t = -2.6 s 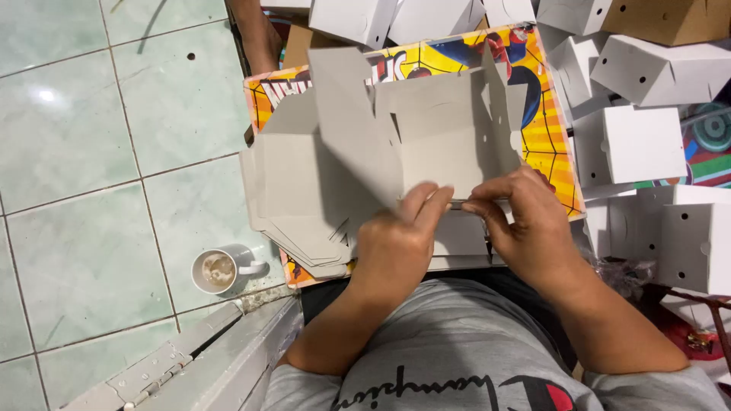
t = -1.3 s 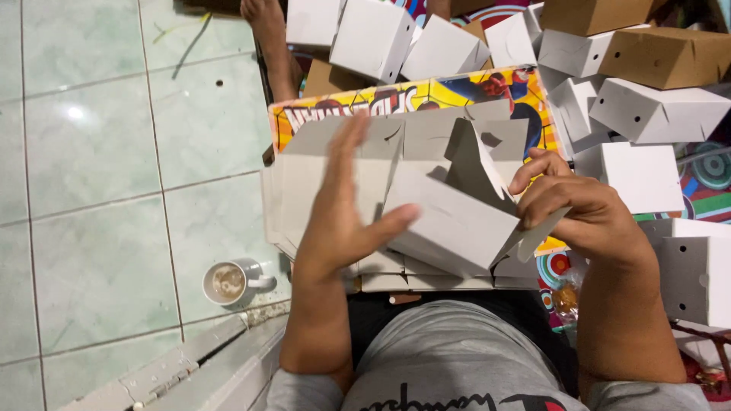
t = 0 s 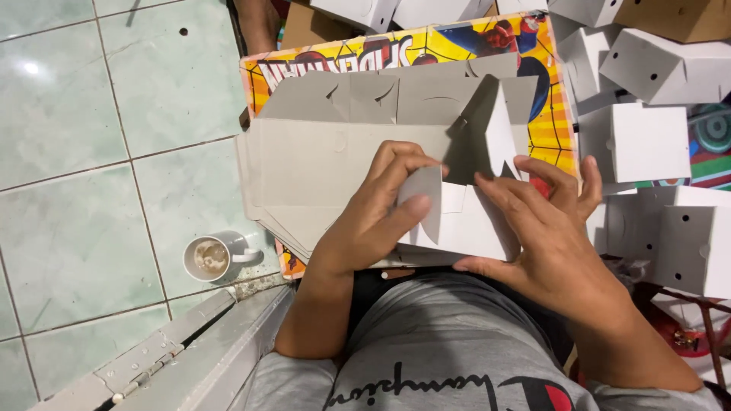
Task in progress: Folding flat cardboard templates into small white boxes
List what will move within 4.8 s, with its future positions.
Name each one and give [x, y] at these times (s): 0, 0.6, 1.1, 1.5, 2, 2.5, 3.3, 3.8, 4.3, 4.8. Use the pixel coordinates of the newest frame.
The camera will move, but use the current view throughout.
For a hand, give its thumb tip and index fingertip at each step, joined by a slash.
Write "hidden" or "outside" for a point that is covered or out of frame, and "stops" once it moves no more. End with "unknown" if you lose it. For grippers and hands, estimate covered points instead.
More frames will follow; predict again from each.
white cardboard box with round holes: [468, 194] [466, 203] [471, 200] [460, 172] [406, 130] [411, 119] [401, 125] [411, 130] [386, 134] [391, 153]
left hand: [425, 196]/[446, 170] [443, 191]/[449, 180] [462, 220]/[460, 171] [377, 173]/[438, 149] [330, 165]/[373, 130] [355, 164]/[403, 125] [349, 173]/[400, 125] [355, 169]/[401, 135] [351, 173]/[399, 136] [388, 206]/[355, 129]
right hand: [457, 274]/[479, 181] [449, 268]/[479, 197] [448, 264]/[485, 202] [444, 253]/[524, 237] [577, 259]/[634, 241] [468, 184]/[496, 157] [450, 188]/[489, 177] [488, 185]/[516, 193] [457, 189]/[510, 155] [494, 220]/[472, 188]

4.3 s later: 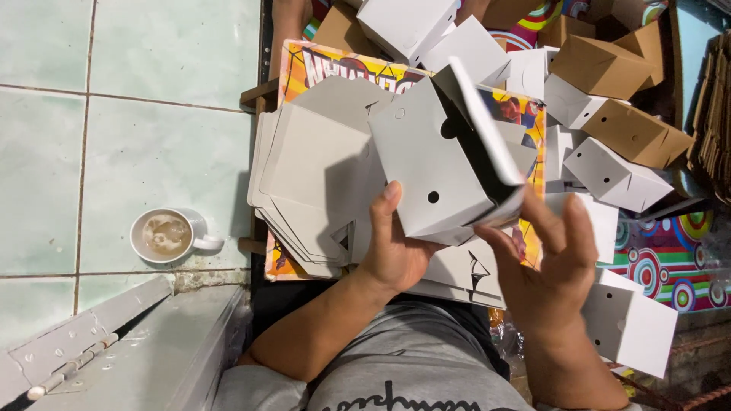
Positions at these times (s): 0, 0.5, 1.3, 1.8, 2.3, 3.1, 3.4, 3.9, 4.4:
white cardboard box with round holes: [440, 160] [437, 177] [473, 212] [484, 214] [452, 205] [450, 193] [452, 194] [445, 189] [436, 39]
left hand: [393, 185]/[436, 165] [423, 227]/[398, 146] [466, 284]/[443, 190] [473, 273]/[479, 214] [466, 270]/[431, 155] [461, 268]/[432, 153] [460, 271]/[432, 163] [452, 251]/[409, 145] [317, 158]/[272, 97]
right hand: [486, 227]/[575, 210] [548, 261]/[513, 229] [612, 216]/[579, 196] [539, 235]/[554, 182] [504, 278]/[534, 186] [491, 255]/[541, 183] [469, 251]/[534, 178] [494, 234]/[560, 159] [603, 74]/[550, 47]

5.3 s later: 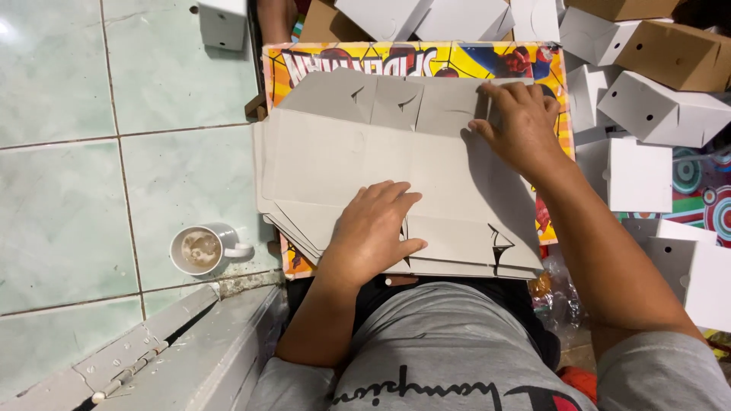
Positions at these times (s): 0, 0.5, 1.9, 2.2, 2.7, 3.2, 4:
white cardboard box template: [400, 166] [428, 124] [480, 142] [494, 151] [508, 142] [579, 117] [565, 123]
left hand: [421, 244]/[418, 196] [410, 241]/[450, 178] [529, 178]/[492, 195] [555, 194]/[530, 202] [534, 202]/[542, 149] [566, 175]/[605, 143] [549, 174]/[565, 149]
right hand: [474, 125]/[484, 85] [565, 70]/[573, 76] [561, 186]/[569, 184] [558, 205]/[558, 201] [572, 187]/[580, 179] [578, 181]/[585, 177] [561, 185]/[568, 186]

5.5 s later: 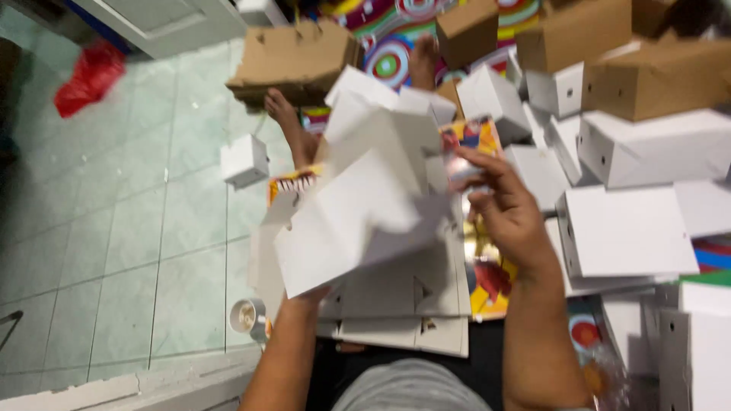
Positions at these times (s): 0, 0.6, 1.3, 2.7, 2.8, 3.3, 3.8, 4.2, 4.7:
white cardboard box template: [365, 194] [401, 197] [401, 206] [413, 215] [411, 215] [397, 220] [392, 214] [395, 215] [414, 187]
left hand: [280, 232]/[315, 232] [307, 212]/[336, 205] [372, 215]/[361, 200] [393, 227]/[404, 202] [389, 220]/[400, 205] [384, 226]/[369, 222] [364, 218]/[347, 209] [376, 225]/[382, 210] [340, 206]/[402, 190]
right hand: [471, 192]/[469, 152] [449, 213]/[445, 189] [461, 197]/[468, 194] [422, 225]/[427, 211] [420, 226]/[419, 210] [408, 277]/[411, 209] [398, 277]/[403, 208] [394, 279]/[397, 204] [400, 242]/[432, 194]

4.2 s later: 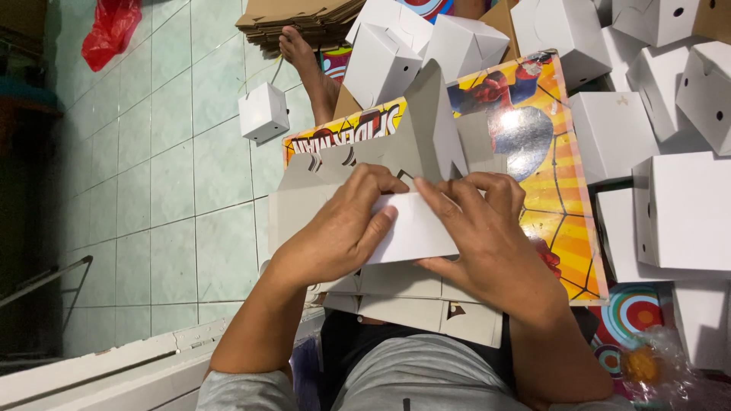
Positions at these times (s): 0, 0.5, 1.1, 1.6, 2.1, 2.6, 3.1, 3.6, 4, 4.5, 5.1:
white cardboard box template: [417, 194] [442, 160] [449, 151] [439, 146] [419, 157] [443, 201] [453, 213] [451, 216] [447, 218] [437, 201] [433, 181]
left hand: [392, 210]/[401, 190] [351, 184]/[428, 161] [355, 174]/[415, 154] [386, 180]/[429, 164] [380, 170]/[434, 153] [450, 274]/[380, 176] [443, 281]/[390, 194] [444, 282]/[392, 195] [444, 286]/[395, 198] [432, 275]/[380, 159] [446, 242]/[378, 167]
right hand: [415, 264]/[420, 181] [422, 227]/[464, 174] [538, 200]/[580, 161] [463, 210]/[514, 182] [473, 209]/[513, 180] [513, 233]/[531, 183] [517, 204]/[478, 204] [497, 210]/[481, 209] [488, 230]/[471, 218] [512, 271]/[514, 174] [444, 231]/[482, 142]

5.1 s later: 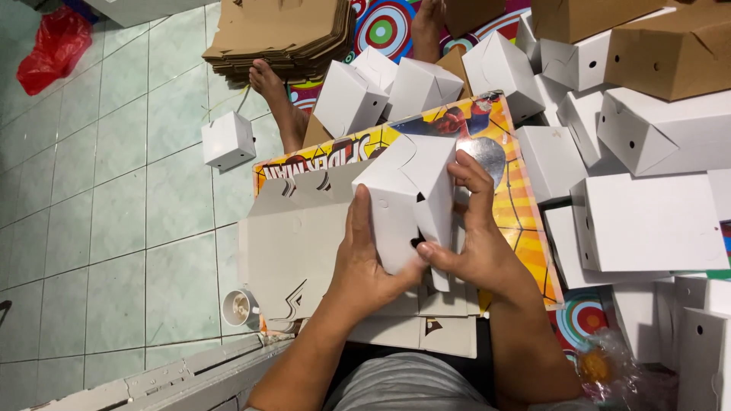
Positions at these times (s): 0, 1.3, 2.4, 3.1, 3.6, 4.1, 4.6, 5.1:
white cardboard box template: [320, 240] [320, 240] [358, 235] [360, 227] [376, 222] [373, 224] [381, 224] [365, 237]
left hand: [422, 261]/[358, 190] [410, 272]/[347, 189] [401, 314]/[415, 229] [357, 238]/[352, 248] [412, 225]/[414, 232] [436, 230]/[432, 243] [426, 237]/[423, 242] [427, 238]/[423, 243]
right hand: [422, 249]/[451, 168] [408, 259]/[448, 176] [482, 193]/[493, 166] [476, 315]/[445, 256] [467, 217]/[467, 210] [444, 251]/[452, 248] [442, 242]/[453, 240] [434, 237]/[446, 235]

